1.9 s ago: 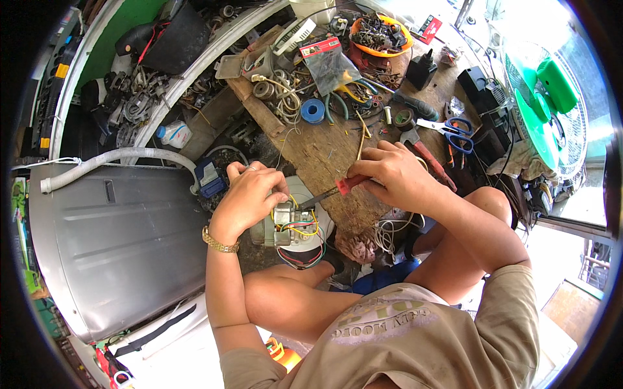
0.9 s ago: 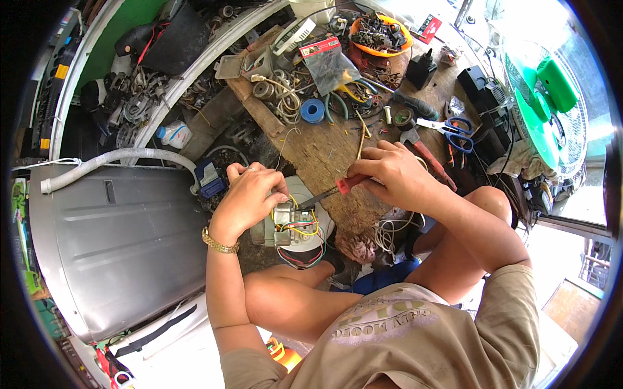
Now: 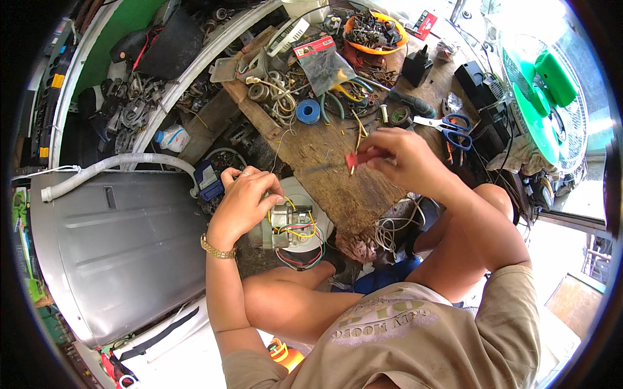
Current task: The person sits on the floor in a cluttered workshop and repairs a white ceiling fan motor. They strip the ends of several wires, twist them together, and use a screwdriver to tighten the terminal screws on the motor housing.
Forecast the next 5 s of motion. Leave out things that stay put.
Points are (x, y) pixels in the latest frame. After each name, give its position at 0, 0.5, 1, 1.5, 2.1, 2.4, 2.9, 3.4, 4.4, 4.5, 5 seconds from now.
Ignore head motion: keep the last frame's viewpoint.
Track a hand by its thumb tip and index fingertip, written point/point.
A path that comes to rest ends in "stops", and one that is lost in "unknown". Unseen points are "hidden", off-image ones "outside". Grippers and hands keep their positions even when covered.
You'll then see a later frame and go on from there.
red-handled soldering iron: (351, 160) (406, 82) (407, 82) (393, 93) (382, 101) (366, 124) (356, 143) (355, 153) (347, 136) (345, 136) (357, 157)
thin silver solder wire: (277, 152) (270, 149) (267, 148) (272, 152) (272, 150) (274, 152) (281, 148) (283, 151) (320, 171) (285, 149) (283, 148)
yellow motor wire: (286, 199) (275, 198) (275, 198) (283, 200) (275, 207) (273, 207) (272, 199) (283, 205) (291, 204) stops
left hand: (279, 200)/(276, 196) (267, 190)/(268, 179) (263, 182)/(266, 174) (281, 203)/(277, 197) (271, 212)/(270, 207) (269, 209)/(267, 203) (274, 180)/(276, 179) (278, 206)/(283, 205) (310, 174)/(303, 174) (301, 182)/(294, 182) (286, 203)/(284, 201)
right hand: (373, 165)/(363, 152) (418, 101)/(406, 94) (421, 104)/(408, 97) (407, 114)/(395, 108) (394, 126)/(387, 113) (389, 149)/(382, 133) (370, 162)/(367, 164) (383, 165)/(376, 152) (335, 172)/(337, 174) (343, 171)/(347, 168) (385, 158)/(377, 146)

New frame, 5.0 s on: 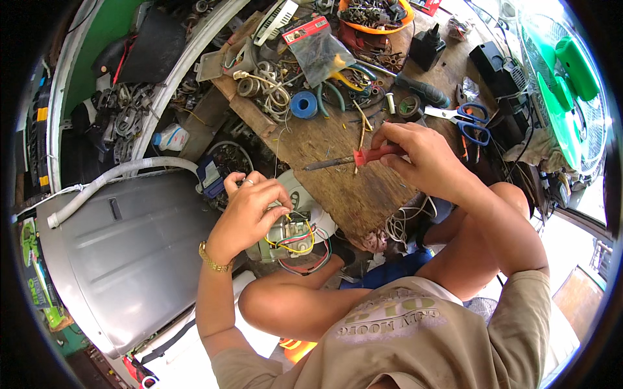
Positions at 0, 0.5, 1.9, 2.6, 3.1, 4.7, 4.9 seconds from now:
red-handled soldering iron: (359, 159) (352, 181) (340, 199) (339, 199) hidden (340, 195) (338, 198)
right hand: (391, 160)/(382, 146) (382, 179)/(373, 167) (372, 197)/(360, 183) (370, 198)/(360, 184) unknown

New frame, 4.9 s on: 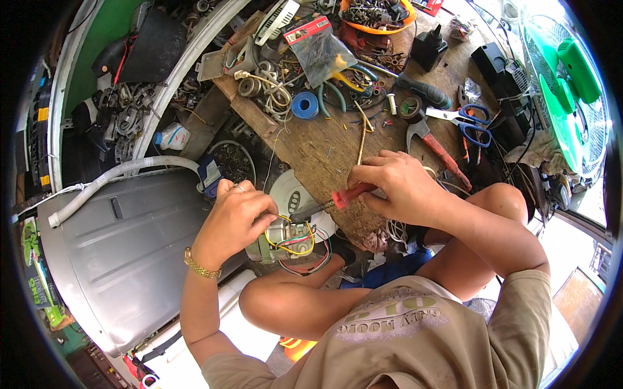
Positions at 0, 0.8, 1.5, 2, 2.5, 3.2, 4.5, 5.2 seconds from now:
red-handled soldering iron: (339, 199) (337, 202) (351, 132) (393, 57) (312, 151) hidden hidden (267, 235)
right hand: (370, 198)/(360, 187) (370, 202)/(355, 189) (374, 148)/(372, 137) (411, 95)/(395, 76) (348, 212)/(328, 169) (294, 275)/(271, 255) (392, 135)/(383, 115) (417, 142)/(410, 130)

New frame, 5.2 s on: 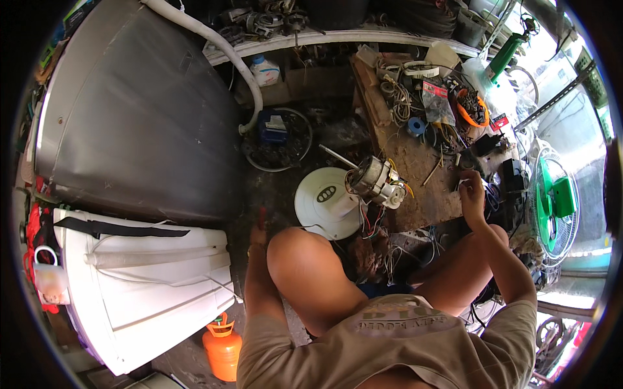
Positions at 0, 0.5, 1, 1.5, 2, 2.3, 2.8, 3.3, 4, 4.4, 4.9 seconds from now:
red-handled soldering iron: (261, 214) (257, 233) (257, 238) hidden hidden hidden hidden hidden hidden hidden hidden
bundle of red, white, green and black wires: (370, 226) (370, 226) (370, 226) (370, 226) (370, 226) (370, 226) (370, 226) (370, 226) (399, 243) (418, 193) (396, 181)
left hand: (263, 220)/(262, 220) (263, 237)/(257, 234) (251, 256)/(243, 256) (243, 246)/(235, 244) (271, 267)/(266, 261) (229, 256)/(218, 248) (375, 190)/(371, 152) (386, 176)/(383, 162) (353, 228)/(368, 211) (377, 213)/(380, 202) (368, 191)/(372, 189)
right hand: (461, 187)/(463, 177) (431, 253)/(429, 249) (412, 260)/(409, 254) (416, 245)/(419, 242) (414, 242)/(417, 242) (405, 246)/(408, 243) (372, 262)/(377, 253) (403, 199)/(398, 188) (415, 220)/(408, 219) (449, 170)/(434, 160) (417, 196)/(408, 169)

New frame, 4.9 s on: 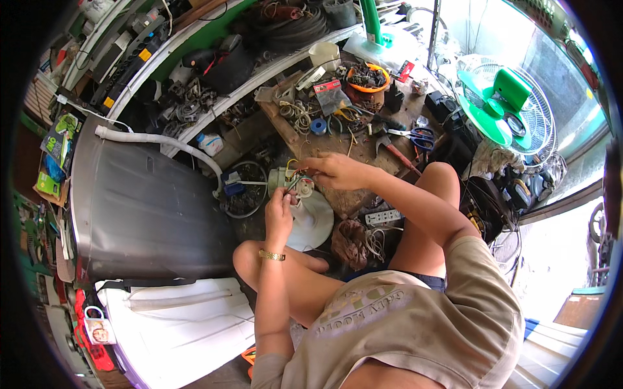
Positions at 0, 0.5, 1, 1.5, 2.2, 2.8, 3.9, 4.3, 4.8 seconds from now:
bundle of red, white, green and black wires: (297, 179) (296, 178) (290, 186) (289, 198) (313, 197) (293, 188) (298, 193) (298, 190) (295, 184)
left hand: (288, 196)/(292, 194) (293, 201)/(294, 194) (289, 198)/(295, 191) (291, 201)/(293, 195) (323, 205)/(314, 190) (297, 195)/(298, 186) (298, 197)/(300, 188) (299, 196)/(299, 189) (295, 188)/(294, 181)
right hand: (318, 181)/(298, 166) (305, 161)/(306, 166) (312, 193)/(314, 189) (321, 207)/(318, 203) (325, 191)/(320, 186) (303, 188)/(304, 182) (308, 202)/(306, 190) (308, 196)/(311, 177) (308, 185)/(304, 168)

